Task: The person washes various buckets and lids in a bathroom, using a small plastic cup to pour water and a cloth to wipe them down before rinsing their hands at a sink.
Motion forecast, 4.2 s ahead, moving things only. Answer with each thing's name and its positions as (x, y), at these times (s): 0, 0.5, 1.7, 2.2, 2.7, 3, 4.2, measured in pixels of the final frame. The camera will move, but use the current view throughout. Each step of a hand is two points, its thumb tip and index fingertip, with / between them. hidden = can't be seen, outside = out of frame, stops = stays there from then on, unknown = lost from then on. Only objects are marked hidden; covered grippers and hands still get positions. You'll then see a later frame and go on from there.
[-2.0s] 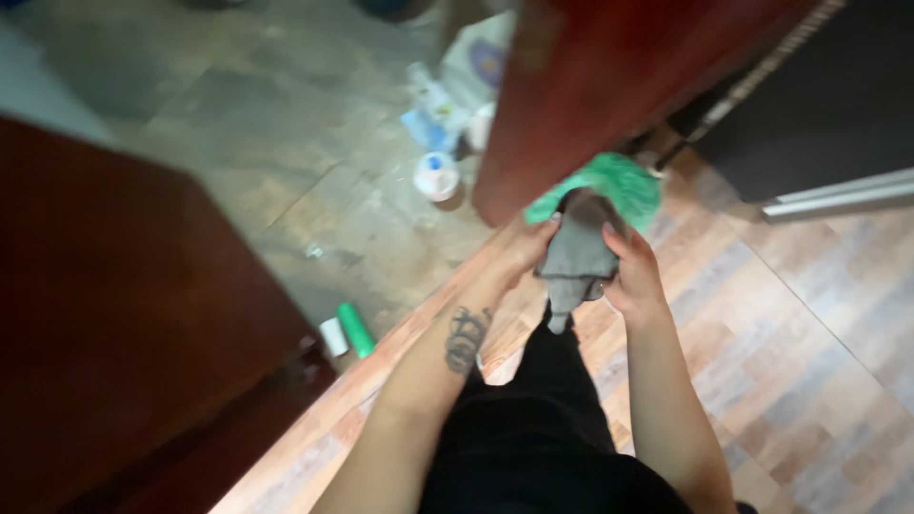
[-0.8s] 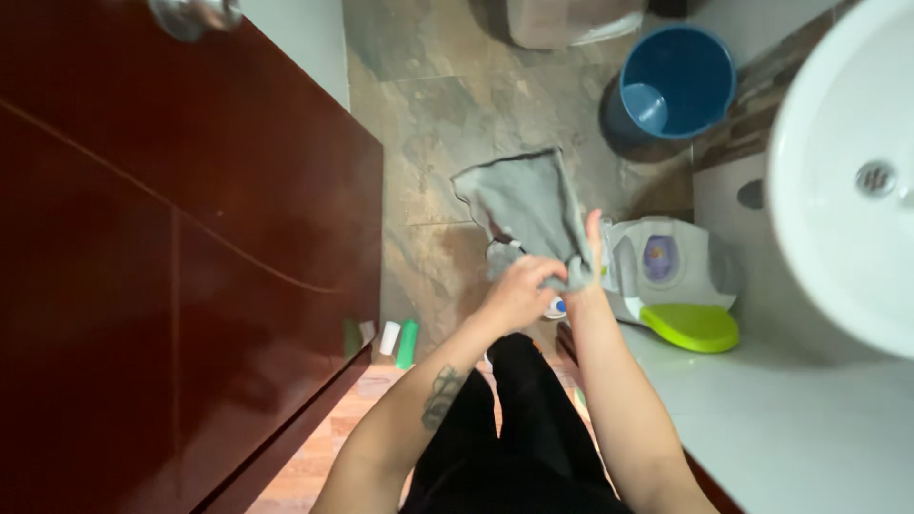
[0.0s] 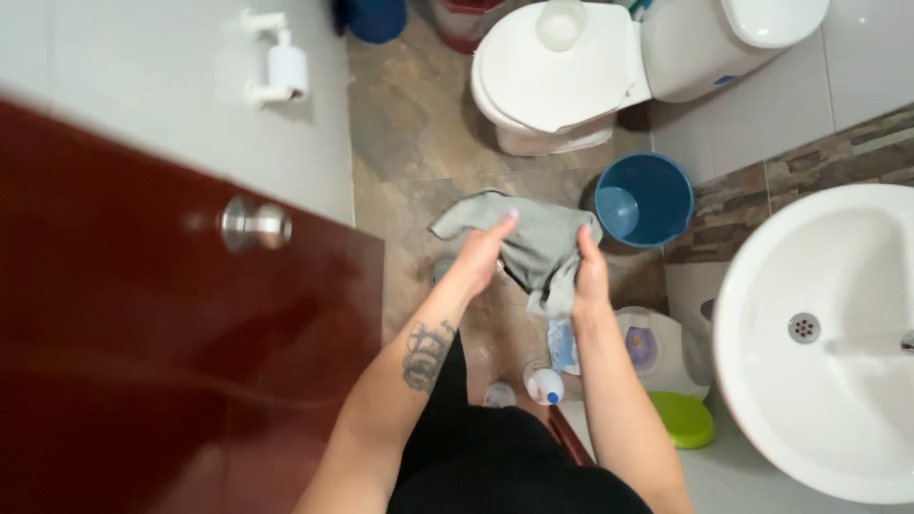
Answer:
grey cloth: (536, 243) (525, 128) outside outside outside outside outside
large round black bucket lid: hidden (338, 30) (338, 30) (338, 30) (326, 18) outside outside
left hand: (513, 218)/(522, 221) (493, 114)/(497, 118) outside outside outside outside outside
right hand: (583, 227)/(547, 222) (555, 149)/(559, 123) outside outside outside outside outside

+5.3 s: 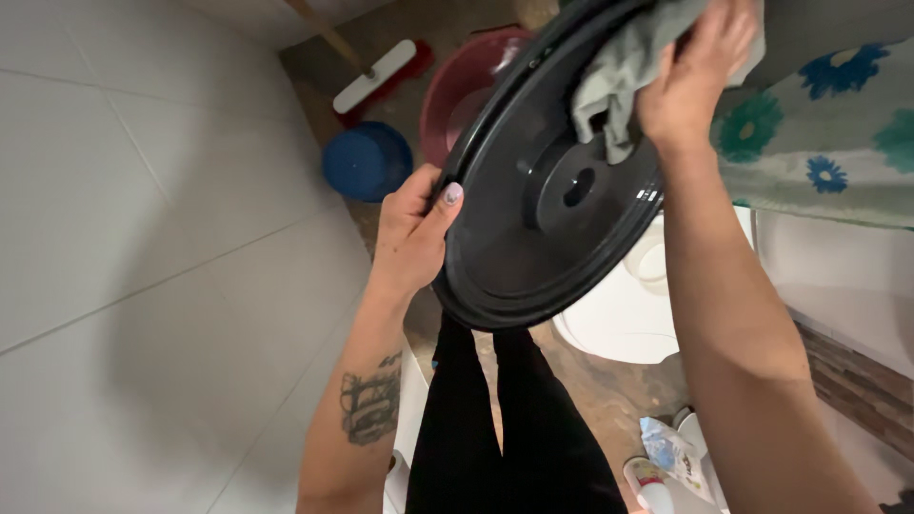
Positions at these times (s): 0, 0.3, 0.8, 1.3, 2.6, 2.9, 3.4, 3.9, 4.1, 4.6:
grey cloth: (646, 64) (597, 51) outside outside outside outside outside outside outside outside
large round black bucket lid: (564, 171) (574, 170) (577, 166) (758, 114) (839, 254) (705, 191) (775, 275) (777, 279) (805, 246) (702, 236)
left hand: (461, 186)/(456, 200) (461, 177)/(448, 196) (519, 136)/(491, 139) (566, 67)/outside unknown
right hand: (659, 51)/outside (590, 82)/(618, 23) outside unknown

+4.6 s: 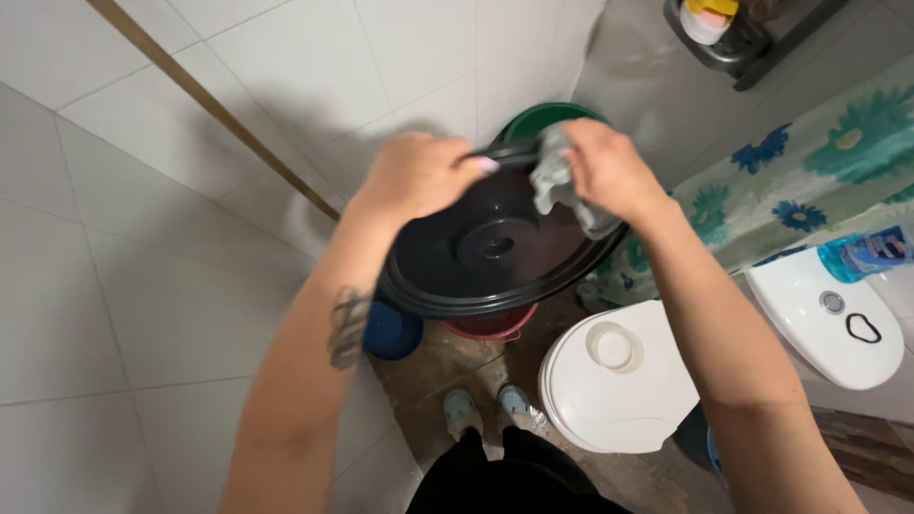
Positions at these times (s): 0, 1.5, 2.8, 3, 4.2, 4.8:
grey cloth: (563, 178) (547, 174) (549, 176) (580, 167) (545, 237) (563, 241)
large round black bucket lid: (496, 233) (492, 230) (556, 200) (558, 205) (523, 155) (538, 153)
left hand: (489, 163)/(464, 160) (471, 172)/(458, 167) (465, 188)/(461, 171) (476, 199)/(472, 181) (427, 126)/(435, 114) (462, 199)/(447, 147)
right hand: (568, 149)/(563, 124) (556, 151)/(554, 128) (492, 184)/(530, 151) (556, 131)/(592, 117) (519, 299)/(500, 259) (531, 298)/(529, 259)

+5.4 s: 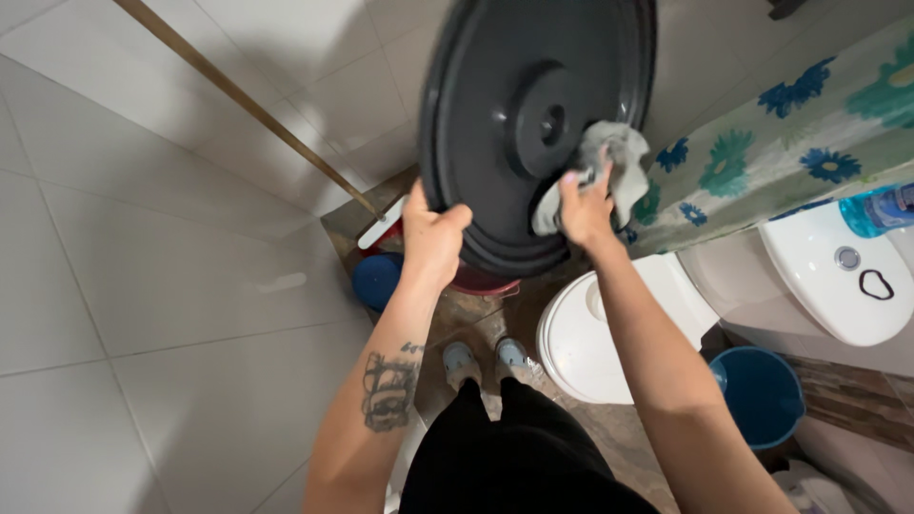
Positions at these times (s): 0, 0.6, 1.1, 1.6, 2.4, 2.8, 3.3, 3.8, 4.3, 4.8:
grey cloth: (603, 171) (574, 125) (570, 125) (624, 104) (565, 186) (633, 58) (583, 159) (636, 164) (666, 173) (643, 155)
large round black bucket lid: (543, 121) (575, 115) (549, 101) (577, 105) (574, 103) (577, 130) (555, 55) (559, 39) (530, 82) (500, 101)
left hand: (467, 210)/(453, 165) (481, 194)/(477, 147) (458, 179)/(448, 134) (474, 191)/(465, 138) (471, 188)/(460, 136) (467, 200)/(463, 150) (448, 164)/(435, 122) (440, 176)/(421, 133) (493, 220)/(452, 149) (535, 224)/(554, 178)
right hand: (569, 172)/(605, 144) (510, 183)/(528, 124) (514, 218)/(527, 174) (602, 92)/(644, 68) (568, 127)/(595, 129) (608, 79)/(639, 13) (552, 197)/(570, 162) (627, 160)/(667, 135) (674, 140)/(685, 126) (669, 124)/(667, 110)

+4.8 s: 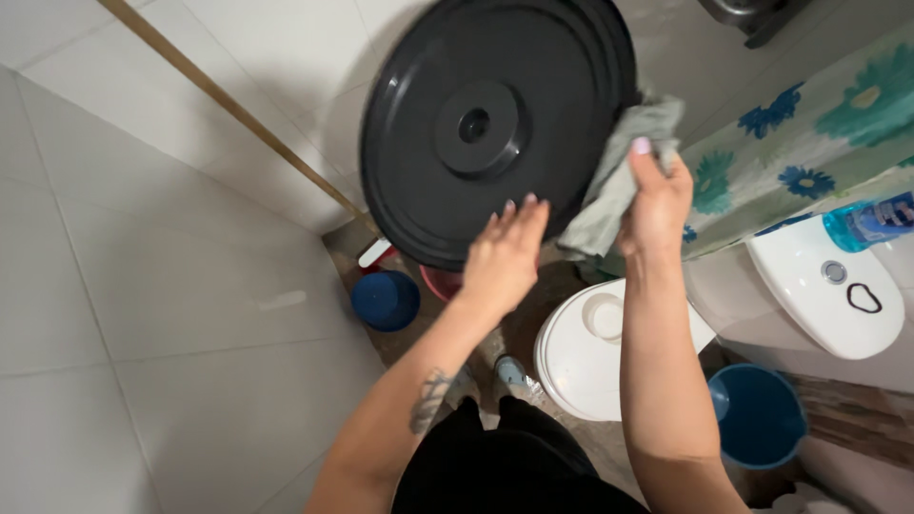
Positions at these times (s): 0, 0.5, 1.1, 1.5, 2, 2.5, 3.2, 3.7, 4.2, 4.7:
grey cloth: (621, 174) (508, 173) (577, 119) (566, 132) (626, 74) (508, 143) (515, 178) (544, 116) (591, 207) (603, 228)
large round black bucket lid: (488, 126) (572, 116) (546, 176) (557, 172) (553, 151) (542, 122) (558, 134) (558, 139) (516, 116) (519, 95)
left hand: (524, 240)/(540, 196) (518, 209)/(517, 178) (502, 196)/(508, 164) (492, 205)/(499, 165) (480, 185)/(494, 158) (440, 136)/(457, 124) (440, 148)/(466, 134) (453, 171)/(467, 155) (377, 182)/(408, 165) (437, 187)/(436, 159)
right hand: (644, 146)/(642, 133) (515, 180)/(533, 125) (585, 97)/(601, 69) (556, 124)/(566, 88) (619, 75)/(643, 40) (459, 224)/(465, 171) (463, 234)/(465, 179) (504, 140)/(531, 83) (570, 222)/(601, 183) (625, 192)/(602, 189)

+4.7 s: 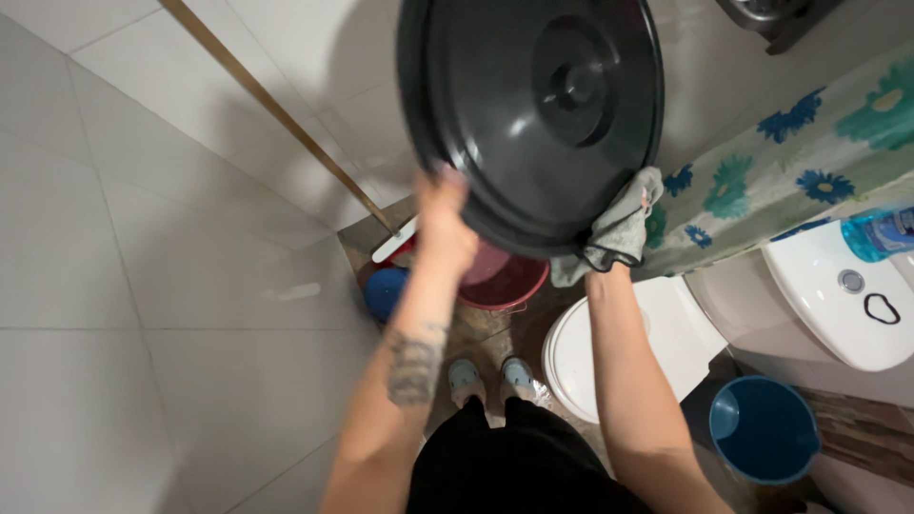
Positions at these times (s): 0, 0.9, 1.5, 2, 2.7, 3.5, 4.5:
grey cloth: (617, 226) (634, 121) (651, 137) (619, 105) (674, 148) (648, 271) (542, 303)
large round black bucket lid: (540, 89) (583, 126) (563, 135) (570, 140) (559, 150) (544, 167) (540, 294)
left hand: (458, 170)/(457, 145) (493, 197)/(493, 177) (458, 182)/(459, 159) (467, 178)/(467, 155) (453, 191)/(459, 166) (428, 217)/(440, 202) (477, 246)/(484, 266)
right hand: (640, 190)/(617, 187) (600, 130)/(632, 108) (621, 176)/(634, 147) (656, 133)/(678, 102) (670, 157)/(683, 148) (669, 249)/(656, 236) (553, 358)/(553, 322)

